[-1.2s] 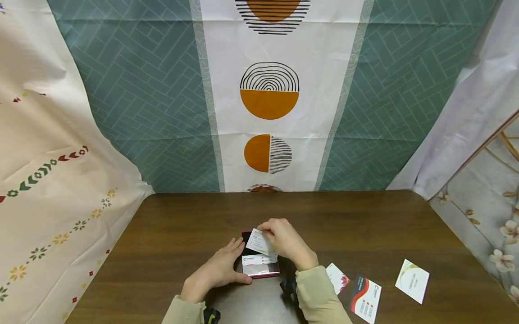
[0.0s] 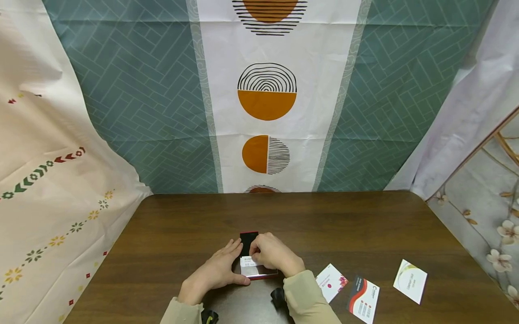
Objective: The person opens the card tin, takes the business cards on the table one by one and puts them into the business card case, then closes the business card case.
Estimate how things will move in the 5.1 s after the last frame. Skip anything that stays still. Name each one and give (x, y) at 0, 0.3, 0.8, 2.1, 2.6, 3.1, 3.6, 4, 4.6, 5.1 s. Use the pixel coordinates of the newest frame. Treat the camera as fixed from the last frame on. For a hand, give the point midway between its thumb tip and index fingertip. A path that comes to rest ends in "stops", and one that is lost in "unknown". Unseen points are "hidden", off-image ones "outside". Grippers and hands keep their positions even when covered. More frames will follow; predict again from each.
white business card with yellow-green curve: (410, 281) (410, 281) (410, 281) (410, 281) (410, 281) (411, 282) (406, 279) (408, 280) (383, 253) (345, 233)
right hand: (251, 259) (252, 260) (250, 261) (328, 243) (389, 255) (417, 277) (407, 284) (418, 290) (391, 255) (352, 230)

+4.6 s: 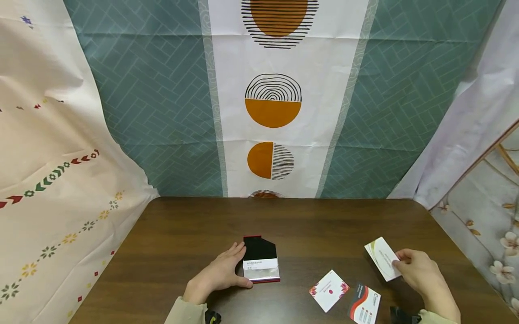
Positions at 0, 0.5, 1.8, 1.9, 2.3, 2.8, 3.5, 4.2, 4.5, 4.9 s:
white business card with yellow-green curve: (384, 258) (346, 237) (285, 242) (281, 242) (267, 246) (262, 253) (259, 265) stops
right hand: (393, 261) (354, 236) (291, 238) (286, 239) (272, 241) (266, 246) (264, 261) (265, 263) (266, 257) (287, 250)

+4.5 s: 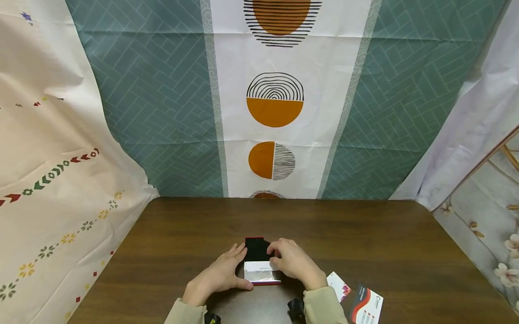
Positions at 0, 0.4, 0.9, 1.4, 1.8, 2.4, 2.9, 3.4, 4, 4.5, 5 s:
white business card with red flowers: (337, 287) (337, 287) (337, 287) (333, 294) (334, 291) (320, 279) (289, 253) (277, 246) (266, 252) (264, 256) (262, 261)
right hand: (267, 258) (288, 251) (324, 260) (332, 284) (336, 289) (324, 274) (296, 253) (281, 246) (268, 248) (265, 249) (265, 254)

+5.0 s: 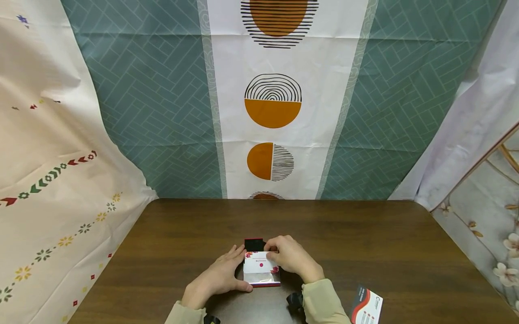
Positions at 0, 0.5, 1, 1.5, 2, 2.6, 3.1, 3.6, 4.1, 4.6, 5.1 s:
gray and white business card with red wave: (367, 306) (367, 306) (367, 306) (367, 306) (367, 306) (367, 306) (367, 306) (369, 309) (371, 304) (354, 290) (321, 267)
right hand: (264, 255) (264, 262) (264, 266) (264, 267) (264, 265) (298, 273) (338, 290) (366, 304) (368, 300) (352, 284) (322, 263)

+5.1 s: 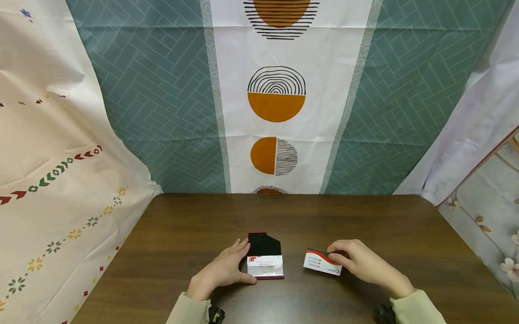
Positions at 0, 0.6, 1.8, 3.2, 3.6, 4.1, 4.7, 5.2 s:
gray and white business card with red wave: (324, 262) (284, 245) (267, 246) (263, 263) stops
right hand: (326, 258) (288, 241) (267, 239) (265, 260) (266, 260) (266, 254) (269, 253) (272, 253)

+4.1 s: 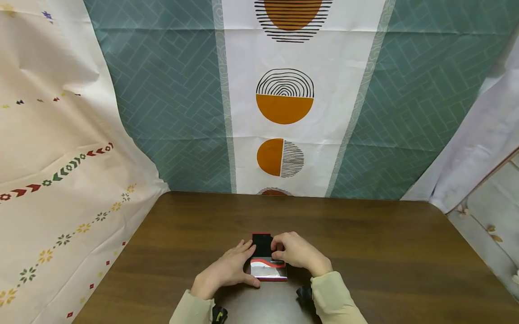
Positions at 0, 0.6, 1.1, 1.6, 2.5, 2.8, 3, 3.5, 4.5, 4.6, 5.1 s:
left hand: (256, 265) (261, 258) (259, 253) (260, 253) (257, 252) (259, 253) (260, 254) (262, 256) (262, 261) (262, 263) (263, 268)
right hand: (270, 255) (273, 254) (276, 255) (281, 246) (280, 244) (280, 245) (280, 245) (278, 250) (277, 261) stops

